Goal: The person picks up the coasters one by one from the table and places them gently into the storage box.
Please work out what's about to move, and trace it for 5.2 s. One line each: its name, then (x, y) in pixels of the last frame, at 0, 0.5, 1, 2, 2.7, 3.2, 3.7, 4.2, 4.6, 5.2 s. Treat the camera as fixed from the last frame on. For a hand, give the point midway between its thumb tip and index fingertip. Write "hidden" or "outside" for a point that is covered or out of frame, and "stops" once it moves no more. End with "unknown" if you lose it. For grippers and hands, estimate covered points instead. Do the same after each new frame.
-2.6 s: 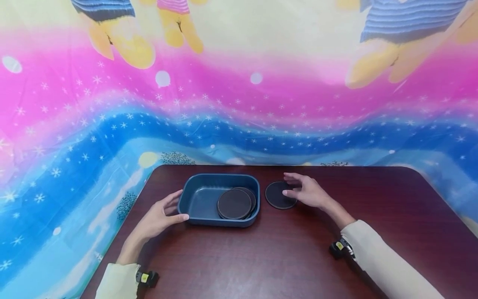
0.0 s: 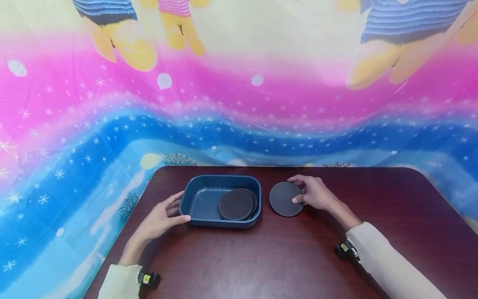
round dark brown coaster: (287, 199) (289, 200) (292, 199) (295, 192) (297, 191) (296, 190) (288, 190) (273, 189) (262, 190) (257, 190)
right hand: (293, 191) (297, 191) (304, 191) (309, 187) (312, 185) (310, 185) (301, 184) (287, 183) (275, 182) (269, 183)

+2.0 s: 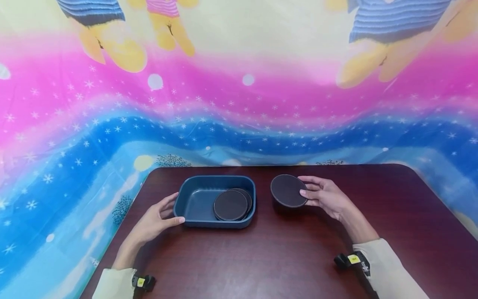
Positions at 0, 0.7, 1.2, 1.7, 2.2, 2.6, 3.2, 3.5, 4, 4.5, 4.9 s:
round dark brown coaster: (289, 191) (291, 190) (290, 189) (282, 189) (267, 188) (256, 189) (251, 190) (248, 189) (244, 189) (241, 190) (237, 192)
right hand: (302, 186) (305, 183) (303, 184) (295, 183) (280, 182) (269, 182) (263, 182) (260, 182) (256, 182) (252, 183) (249, 184)

